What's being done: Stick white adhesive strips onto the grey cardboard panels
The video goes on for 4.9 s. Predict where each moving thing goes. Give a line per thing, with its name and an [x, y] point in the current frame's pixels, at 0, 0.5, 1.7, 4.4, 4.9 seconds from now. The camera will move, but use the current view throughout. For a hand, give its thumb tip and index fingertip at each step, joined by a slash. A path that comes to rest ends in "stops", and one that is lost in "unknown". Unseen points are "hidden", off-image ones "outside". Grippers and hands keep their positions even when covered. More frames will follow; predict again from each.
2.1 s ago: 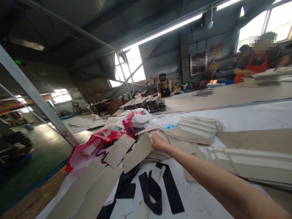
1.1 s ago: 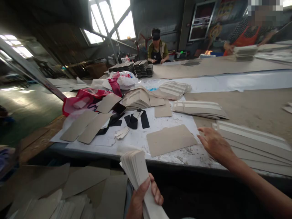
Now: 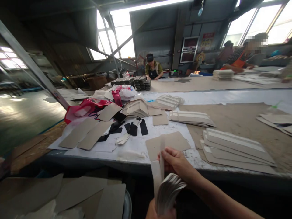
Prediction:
bundle of white adhesive strips: [160, 176] [162, 164] [157, 152] hidden hidden
white adhesive strip: [162, 158] [156, 138] [164, 142] [159, 141] [159, 141]
right hand: [161, 151]/[161, 157] [159, 135]/[162, 139] [154, 137]/[155, 141] [174, 131]/[176, 133] [177, 124]/[181, 125]

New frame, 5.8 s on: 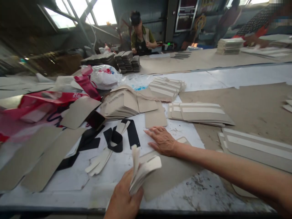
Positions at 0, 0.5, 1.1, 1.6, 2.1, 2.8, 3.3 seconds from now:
grey cardboard panel: [167, 169] [172, 166] [172, 166] [172, 166] [172, 166] [170, 165] [170, 167]
bundle of white adhesive strips: [141, 173] outside outside outside outside [170, 207] [170, 202]
white adhesive strip: hidden hidden hidden hidden [159, 179] [168, 162] [168, 162]
left hand: [141, 183]/[144, 174] outside outside outside unknown
right hand: [150, 143]/[147, 132] outside/[146, 215] outside outside [160, 174]/[167, 178] [155, 167]/[159, 166] [155, 167]/[158, 165]

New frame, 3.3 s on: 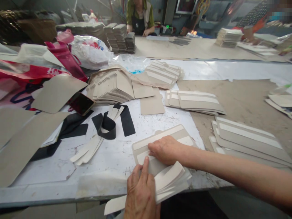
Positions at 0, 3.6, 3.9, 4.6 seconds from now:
grey cardboard panel: [164, 153] [165, 151] [174, 153] [183, 161]
bundle of white adhesive strips: [165, 186] hidden [163, 176] [163, 177]
white adhesive strip: [164, 149] [180, 148] [191, 157] [206, 173]
right hand: [151, 154]/[153, 152] [165, 135]/[166, 130] [168, 130]/[169, 128] [173, 137]/[173, 131]

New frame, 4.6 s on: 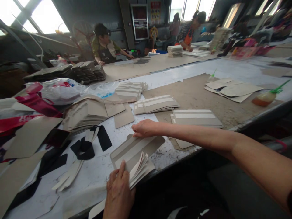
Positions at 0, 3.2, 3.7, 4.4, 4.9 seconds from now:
grey cardboard panel: [137, 150] hidden [162, 108] stops
bundle of white adhesive strips: [138, 172] [105, 211] outside outside outside
white adhesive strip: [136, 149] hidden [161, 107] stops
grey cardboard panel: [16, 182] [46, 147] [131, 164] [128, 168] [128, 168]
left hand: [125, 184]/[129, 179] outside outside outside outside
right hand: [134, 137]/[137, 133] [22, 151]/[48, 137] [127, 191]/[132, 190] outside outside

